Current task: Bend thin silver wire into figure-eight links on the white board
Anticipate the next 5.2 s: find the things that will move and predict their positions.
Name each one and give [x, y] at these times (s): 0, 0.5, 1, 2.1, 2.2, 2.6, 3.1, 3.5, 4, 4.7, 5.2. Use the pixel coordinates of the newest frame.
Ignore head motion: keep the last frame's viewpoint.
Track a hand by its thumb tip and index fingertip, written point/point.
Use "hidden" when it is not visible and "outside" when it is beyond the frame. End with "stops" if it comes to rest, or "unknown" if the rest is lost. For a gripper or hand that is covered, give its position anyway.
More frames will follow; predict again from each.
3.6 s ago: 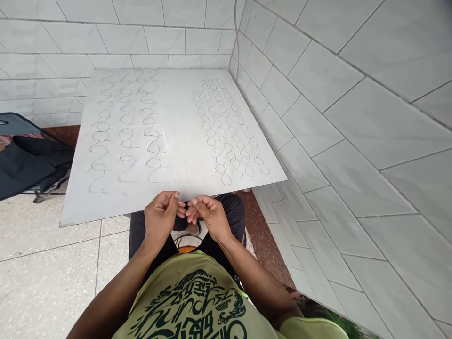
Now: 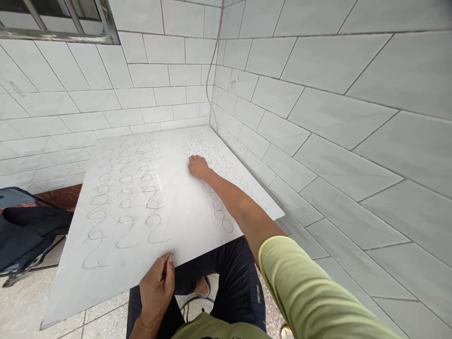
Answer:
thin silver wire piece: [191, 160] [173, 160] [179, 211] [192, 234] [192, 234] [192, 236] [197, 251] [194, 263] [194, 260] [191, 265] [178, 260]
left hand: [170, 261]/[173, 257] [170, 261]/[173, 255] [173, 263]/[176, 259] [183, 276]/[184, 268] [186, 274]/[187, 264] [202, 263]/[202, 248] [188, 265]/[188, 263] [190, 266]/[187, 266] [196, 268]/[197, 268] [193, 278]/[193, 278] [182, 266]/[183, 267]
right hand: [189, 163]/[189, 160] [171, 164]/[174, 162] [186, 234]/[180, 224] [202, 263]/[196, 244] [205, 263]/[198, 244] [215, 260]/[209, 245] [207, 257]/[204, 240] [202, 263]/[199, 264] [201, 264]/[197, 265] [199, 253]/[196, 267] [199, 266]/[195, 265]

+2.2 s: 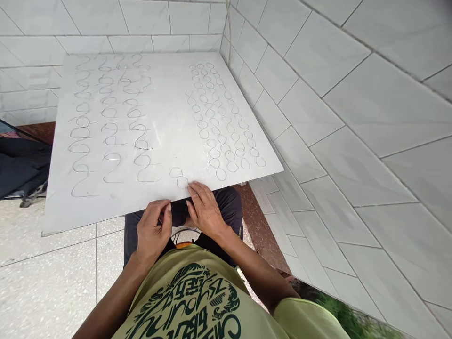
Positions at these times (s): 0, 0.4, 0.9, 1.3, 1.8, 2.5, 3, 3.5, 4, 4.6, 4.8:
thin silver wire piece: [179, 177] [179, 179] [182, 192] [178, 202] [179, 199] [176, 203] [163, 198] [183, 214] stops
left hand: [170, 210]/[172, 202] [188, 203]/[189, 191] [172, 203]/[173, 201] [173, 202]/[171, 203] [179, 205]/[181, 206] [176, 213]/[177, 214] [166, 203]/[168, 204] [176, 212]/[177, 214] [179, 220]/[180, 223] [183, 224]/[183, 228] [180, 221]/[181, 224]
right hand: [190, 203]/[185, 186] [201, 201]/[196, 189] [192, 198]/[191, 183] [188, 202]/[185, 204] [187, 203]/[183, 204] [185, 194]/[181, 205] [183, 203]/[180, 203] [186, 200]/[182, 195] [183, 198]/[174, 200] [179, 204]/[181, 207] [181, 201]/[179, 199]

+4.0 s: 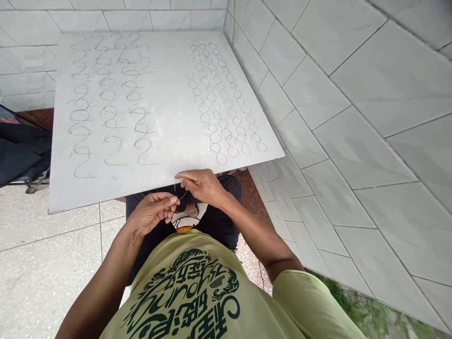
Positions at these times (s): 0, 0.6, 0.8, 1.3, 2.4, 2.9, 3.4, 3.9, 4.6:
thin silver wire piece: [180, 191] [181, 194] [181, 192] [172, 183] [173, 182] [174, 191] [169, 187] [173, 190] [176, 193]
left hand: [178, 199]/[179, 203] [182, 203]/[182, 208] [180, 200]/[181, 204] [172, 187]/[175, 190] [166, 192]/[172, 178] [164, 181]/[166, 175] [174, 191]/[179, 191] [180, 201]/[183, 204] [179, 209]/[182, 211]
right hand: [183, 179]/[174, 181] [178, 184]/[180, 189] [181, 182]/[179, 180] [189, 190]/[187, 199] [188, 183]/[190, 194] [186, 190]/[191, 199] [184, 187]/[188, 198] [185, 197]/[183, 195] [186, 191]/[184, 197]

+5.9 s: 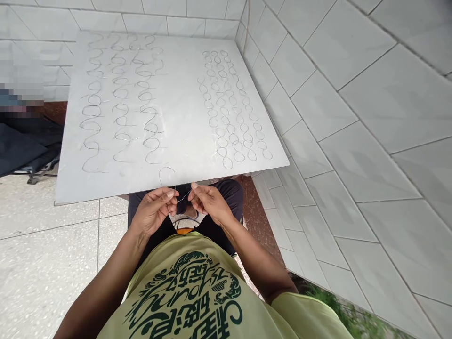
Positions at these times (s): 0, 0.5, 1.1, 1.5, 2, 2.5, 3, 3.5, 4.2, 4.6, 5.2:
thin silver wire piece: [172, 184] [173, 181] [177, 119] [163, 90] [158, 85] [162, 79] stops
thin silver wire piece: [203, 86] [203, 86] hidden hidden hidden [202, 81] [192, 93] [182, 137] [193, 165] [187, 178] [184, 197]
left hand: [175, 195]/[178, 195] [176, 191]/[179, 191] [172, 182]/[174, 180] [171, 190]/[176, 183] [171, 191]/[178, 181] [172, 191]/[179, 185] [174, 190]/[181, 183] [176, 193]/[182, 188] [183, 197]/[185, 194] [189, 190]/[188, 183] [181, 190]/[186, 190]
right hand: [191, 184]/[189, 199] [187, 189]/[187, 196] [187, 123]/[189, 129] [170, 90]/[169, 89] [164, 80]/[163, 81] [204, 78]/[200, 81] [188, 94]/[191, 92] [179, 166]/[184, 151] [199, 187]/[193, 184] [203, 182]/[202, 184] [186, 203]/[187, 207]

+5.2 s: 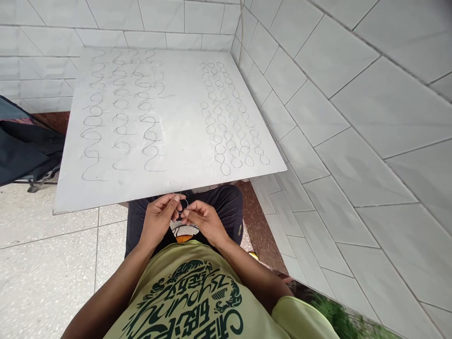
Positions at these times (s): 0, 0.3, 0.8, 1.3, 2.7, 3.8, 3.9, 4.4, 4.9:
thin silver wire piece: [182, 205] [185, 204] [183, 204] [183, 205] [173, 192] [174, 200] stops
left hand: [179, 197]/[185, 197] [186, 206]/[190, 207] [184, 208]/[184, 209] [181, 215]/[190, 200] [173, 208]/[176, 193] [170, 200]/[173, 200] [170, 200]/[173, 201] [171, 201]/[175, 200] [175, 205]/[181, 204]
right hand: [184, 210]/[186, 214] [195, 196]/[192, 197] [189, 196]/[186, 194] [184, 205]/[182, 199] [182, 195]/[181, 203] [187, 193]/[185, 200] [187, 193]/[185, 200] [191, 194]/[186, 201] [186, 206]/[185, 208]

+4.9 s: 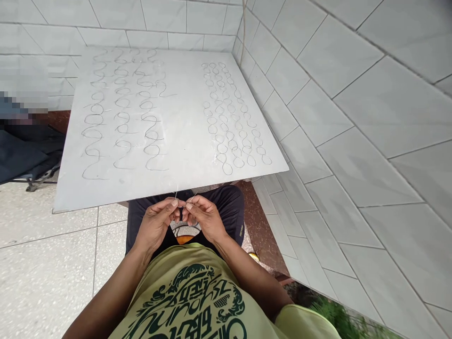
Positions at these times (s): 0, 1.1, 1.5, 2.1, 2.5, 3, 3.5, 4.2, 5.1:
thin silver wire piece: [179, 197] [184, 203] [186, 202] [187, 198] [191, 202] [189, 205] [181, 198] [182, 199] [179, 201]
left hand: [178, 203]/[183, 203] [172, 205]/[177, 207] [173, 199]/[170, 212] [185, 204]/[186, 203] [189, 211]/[190, 211] [187, 209]/[187, 219] [182, 203]/[183, 208] [179, 199]/[177, 189] [170, 198]/[173, 190]
right hand: [188, 205]/[187, 206] [189, 212]/[190, 218] [191, 211]/[193, 217] [192, 207]/[193, 214] [190, 205]/[190, 213] [189, 205]/[190, 212] [190, 200]/[188, 208] [196, 204]/[193, 213] [184, 218]/[184, 221]

